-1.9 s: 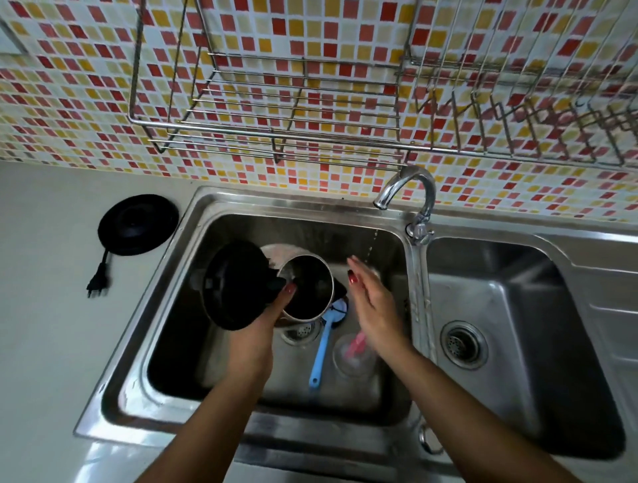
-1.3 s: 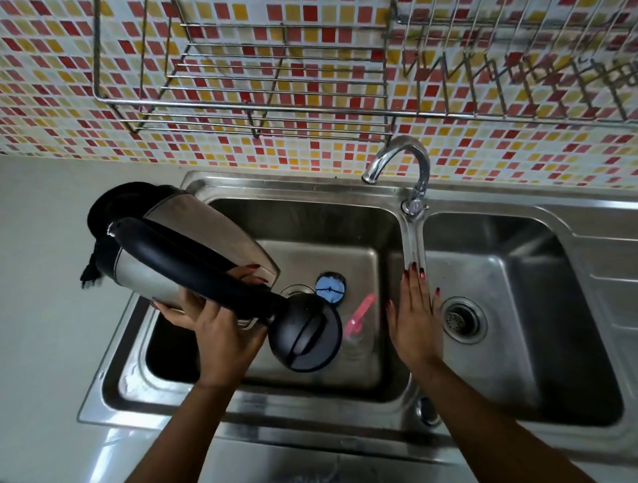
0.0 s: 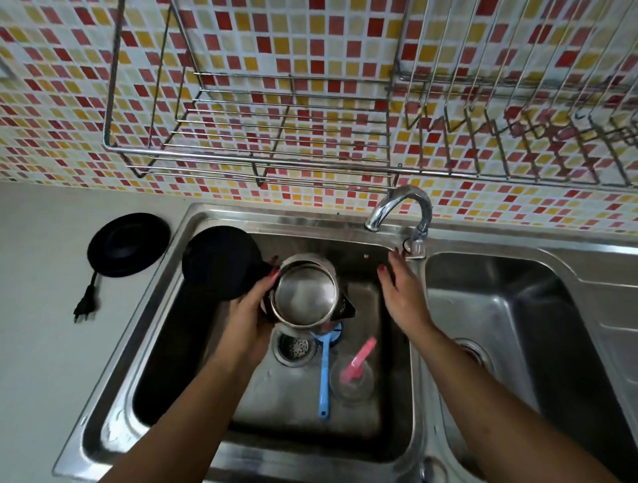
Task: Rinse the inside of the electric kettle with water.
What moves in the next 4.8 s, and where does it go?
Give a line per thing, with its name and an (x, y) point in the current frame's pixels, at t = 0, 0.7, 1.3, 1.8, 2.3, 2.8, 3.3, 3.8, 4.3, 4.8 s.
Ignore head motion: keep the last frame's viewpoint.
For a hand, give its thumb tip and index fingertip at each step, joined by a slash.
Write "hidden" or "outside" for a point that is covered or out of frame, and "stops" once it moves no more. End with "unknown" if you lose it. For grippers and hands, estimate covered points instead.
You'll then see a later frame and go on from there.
stainless steel electric kettle: (302, 292) (349, 290) (345, 284) (349, 281) (330, 286) (345, 287) (343, 286) (328, 285) (296, 317) (274, 321)
left hand: (276, 277)/(282, 269) (340, 273)/(343, 254) (334, 225)/(343, 236) (337, 208)/(351, 224) (321, 233)/(321, 244) (335, 251)/(326, 254) (331, 249)/(320, 251) (315, 253)/(310, 251) (276, 287)/(278, 286) (256, 303)/(246, 291)
right hand: (382, 270)/(387, 255) (391, 271)/(380, 267) (403, 237)/(373, 250) (414, 232)/(384, 251) (381, 266)/(364, 261) (392, 262)/(384, 252) (401, 264)/(392, 252) (380, 267)/(372, 260) (321, 288)/(318, 272) (306, 305)/(301, 285)

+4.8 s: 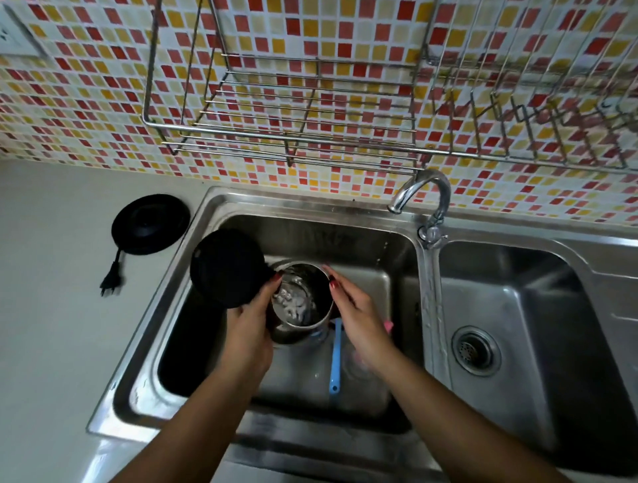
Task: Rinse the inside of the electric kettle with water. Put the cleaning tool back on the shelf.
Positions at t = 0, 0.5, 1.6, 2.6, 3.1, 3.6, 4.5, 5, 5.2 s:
stainless steel electric kettle: (296, 299) (239, 252) (213, 251) (269, 345) (258, 346) (258, 347) (258, 339) stops
blue scrub brush: (336, 354) (336, 354) (336, 354) (336, 354) (336, 354) (336, 354) (336, 354) (340, 338) (340, 337)
clear spray bottle with pink nozzle: (365, 359) (365, 359) (365, 359) (365, 359) (365, 359) (365, 359) (365, 359) (368, 356) (375, 343)
left hand: (279, 280)/(269, 269) (282, 292)/(270, 256) (283, 322)/(271, 294) (244, 319)/(254, 319) (228, 321)/(228, 326) (239, 342)/(216, 303) (333, 365)/(323, 362) (338, 362)/(336, 367) (337, 361)/(341, 367)
right hand: (327, 284)/(322, 266) (416, 319)/(434, 297) (411, 324)/(428, 297) (293, 316)/(294, 304) (284, 321)/(285, 309) (290, 315)/(284, 325) (368, 366)/(376, 340) (366, 353)/(369, 343) (378, 338)/(381, 322)

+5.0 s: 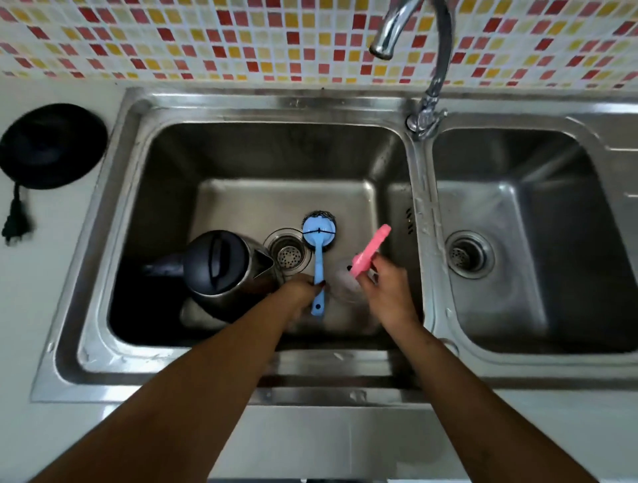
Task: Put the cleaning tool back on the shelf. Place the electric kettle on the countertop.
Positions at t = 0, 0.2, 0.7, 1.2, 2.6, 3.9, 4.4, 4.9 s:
stainless steel electric kettle: (227, 275) (227, 275) (227, 275) (227, 275) (221, 278) outside outside outside
blue scrub brush: (319, 254) (323, 243) outside outside outside stops
clear spray bottle with pink nozzle: (355, 273) (363, 254) hidden outside outside stops
left hand: (323, 285)/(321, 290) (321, 283)/(326, 288) outside outside (183, 244)/(167, 273) outside outside outside
right hand: (353, 270)/(355, 259) (366, 247)/(368, 230) unknown

